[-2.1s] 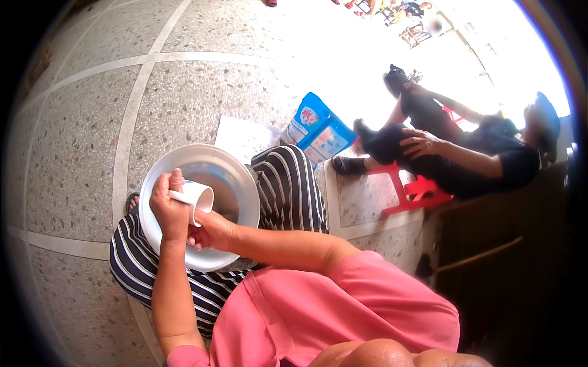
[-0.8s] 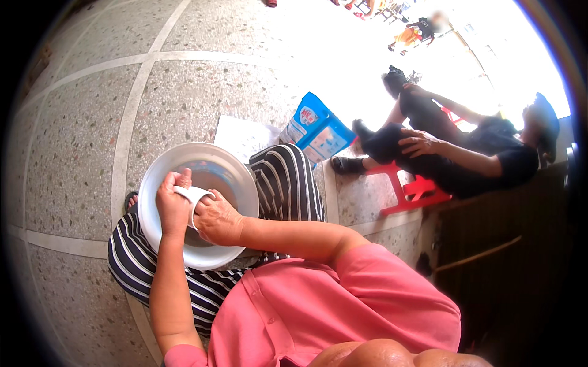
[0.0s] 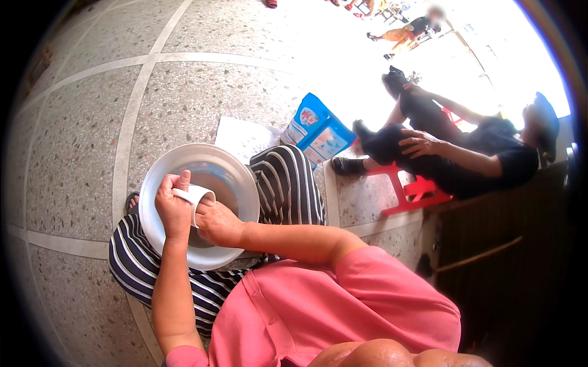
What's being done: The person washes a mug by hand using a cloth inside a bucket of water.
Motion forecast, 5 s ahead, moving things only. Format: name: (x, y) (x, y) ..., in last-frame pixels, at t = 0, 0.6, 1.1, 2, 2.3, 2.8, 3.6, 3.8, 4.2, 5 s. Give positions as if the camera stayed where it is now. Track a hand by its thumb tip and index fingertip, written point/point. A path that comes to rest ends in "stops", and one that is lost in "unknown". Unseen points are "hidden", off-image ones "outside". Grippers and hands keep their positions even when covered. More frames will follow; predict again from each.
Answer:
white floral mug: (197, 201) (190, 189) (199, 191) (200, 190) (201, 186) (201, 186) (208, 199) stops
left hand: (187, 173)/(183, 185) (173, 173)/(177, 165) (187, 179)/(190, 170) (187, 175)/(192, 172) (192, 175)/(187, 166) (181, 173)/(187, 171) (195, 177)/(208, 179) (193, 178)/(202, 175) (199, 181)/(198, 170) (192, 179)/(193, 174)
right hand: (202, 229)/(199, 222) (185, 214)/(183, 214) (209, 215)/(190, 208) (221, 204)/(211, 204) (202, 214)/(196, 206) (200, 199)/(200, 192) (222, 222)/(212, 214) (222, 225)/(214, 215) (210, 178)/(200, 189) (210, 228)/(208, 217)

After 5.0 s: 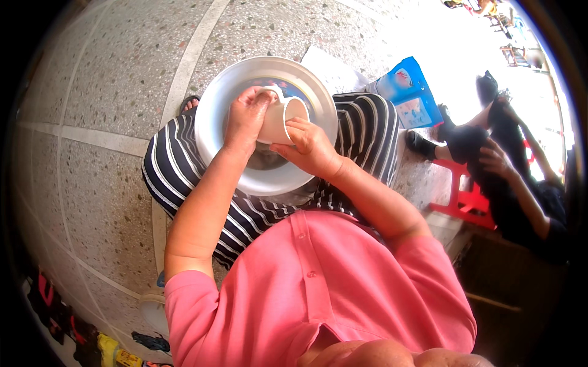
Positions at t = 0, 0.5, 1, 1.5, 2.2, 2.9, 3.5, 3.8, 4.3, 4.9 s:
white floral mug: (282, 120) (278, 116) (275, 127) (284, 133) (269, 121) (252, 108) (261, 112) (274, 116) (263, 108) (273, 121)
left hand: (273, 92)/(274, 87) (267, 83)/(269, 100) (273, 93)/(267, 102) (273, 100)/(278, 102) (249, 77)/(258, 81) (228, 78)/(252, 81) (235, 77)/(251, 80) (266, 85)/(270, 84) (242, 73)/(250, 75) (265, 83)/(267, 82)
right hand: (276, 150)/(278, 137) (274, 126)/(284, 91) (286, 105)/(272, 100) (292, 99)/(269, 109) (273, 111)/(268, 96) (278, 110)/(270, 91) (271, 133)/(269, 104) (266, 149)/(271, 145) (268, 145)/(259, 126) (271, 157)/(270, 147)

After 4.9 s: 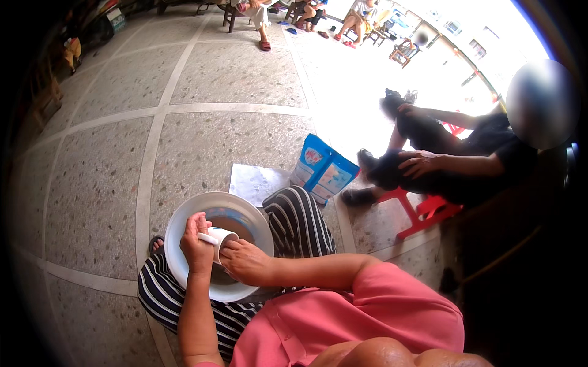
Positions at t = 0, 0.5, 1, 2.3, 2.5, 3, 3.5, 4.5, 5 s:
white floral mug: (221, 243) (223, 239) (219, 229) (225, 237) (227, 237) (229, 240) (226, 231) (240, 248) (240, 249)
left hand: (203, 218)/(204, 216) (208, 215)/(204, 212) (200, 217)/(213, 214) (213, 223)/(213, 219) (213, 225)/(213, 218) (225, 235)/(219, 220) (197, 220)/(212, 209) (233, 238)/(233, 226) (240, 238)/(237, 231)
right hand: (231, 270)/(228, 263) (210, 259)/(206, 254) (227, 251)/(219, 244) (223, 225)/(214, 225) (226, 231)/(217, 227) (231, 263)/(220, 256) (228, 250)/(215, 232) (237, 267)/(227, 260) (239, 267)/(229, 263)

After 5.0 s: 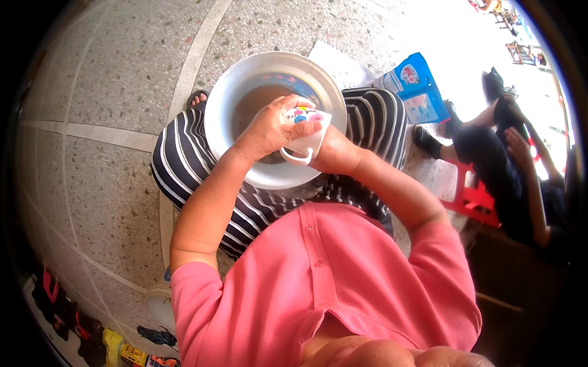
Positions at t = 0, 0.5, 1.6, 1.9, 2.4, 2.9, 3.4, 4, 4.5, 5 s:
white floral mug: (305, 132) (301, 119) (306, 112) (310, 115) (298, 118) (311, 114) (301, 121) (297, 133) (300, 116) (297, 126)
left hand: (313, 119)/(310, 109) (293, 93)/(301, 93) (308, 118)/(293, 86) (318, 122)/(306, 94) (283, 88)/(294, 94) (323, 129)/(307, 87) (294, 93)/(301, 98) (301, 106)/(306, 108) (289, 95)/(291, 92) (295, 98)/(293, 90)
right hand: (293, 152)/(285, 143) (307, 147)/(294, 134) (325, 96)/(310, 102) (317, 119)/(304, 120) (291, 148)/(285, 131) (319, 103)/(314, 93) (292, 141)/(289, 128) (299, 153)/(287, 143) (283, 149)/(279, 129) (308, 111)/(292, 111)

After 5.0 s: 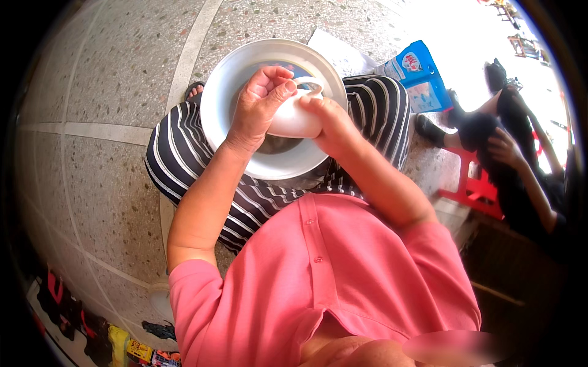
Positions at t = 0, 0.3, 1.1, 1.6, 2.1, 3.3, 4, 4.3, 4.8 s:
white floral mug: (295, 115) (296, 109) (297, 109) (292, 106) (285, 104) (297, 80) (298, 68) (295, 69) (271, 65)
left hand: (292, 85)/(289, 78) (299, 91)/(294, 90) (291, 103)/(292, 103) (268, 67)/(275, 66) (263, 70)/(266, 71) (270, 73)/(275, 70) (270, 79)/(282, 81) (284, 78)/(287, 72) (239, 67)/(240, 55)
right hand: (306, 99)/(289, 100) (301, 113)/(287, 110) (302, 97)/(292, 108) (320, 79)/(310, 75) (273, 120)/(260, 121) (319, 54)/(288, 55) (311, 62)/(302, 47) (319, 52)/(299, 51) (292, 52)/(281, 51)

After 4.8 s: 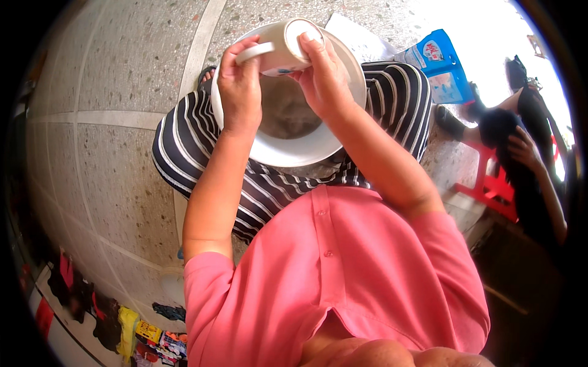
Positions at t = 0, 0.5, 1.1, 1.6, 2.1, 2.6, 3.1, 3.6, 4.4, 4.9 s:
white floral mug: (288, 48) (257, 58) (237, 61) (240, 66) (257, 85) (271, 100) (267, 97) (277, 101) (266, 95) (276, 98)
small grey patterned cloth: (290, 117) (290, 117) (283, 120) (283, 120) (309, 102) (302, 94) (303, 99) (305, 93) (301, 101) (309, 95)
left hand: (253, 50)/(254, 38) (205, 45)/(223, 42) (177, 56)/(201, 53) (184, 55)/(208, 55) (221, 68)/(230, 65) (239, 80)/(258, 85) (230, 76)/(249, 86) (243, 76)/(256, 85) (227, 74)/(246, 78) (246, 74)/(257, 77)
right hand: (309, 34)/(297, 33) (279, 105)/(273, 101) (306, 122)/(299, 117) (304, 122)/(305, 122) (322, 89)/(315, 87) (298, 109)/(290, 98) (304, 108)/(294, 98) (304, 106)/(295, 93) (301, 111)/(290, 99) (304, 106)/(297, 91)

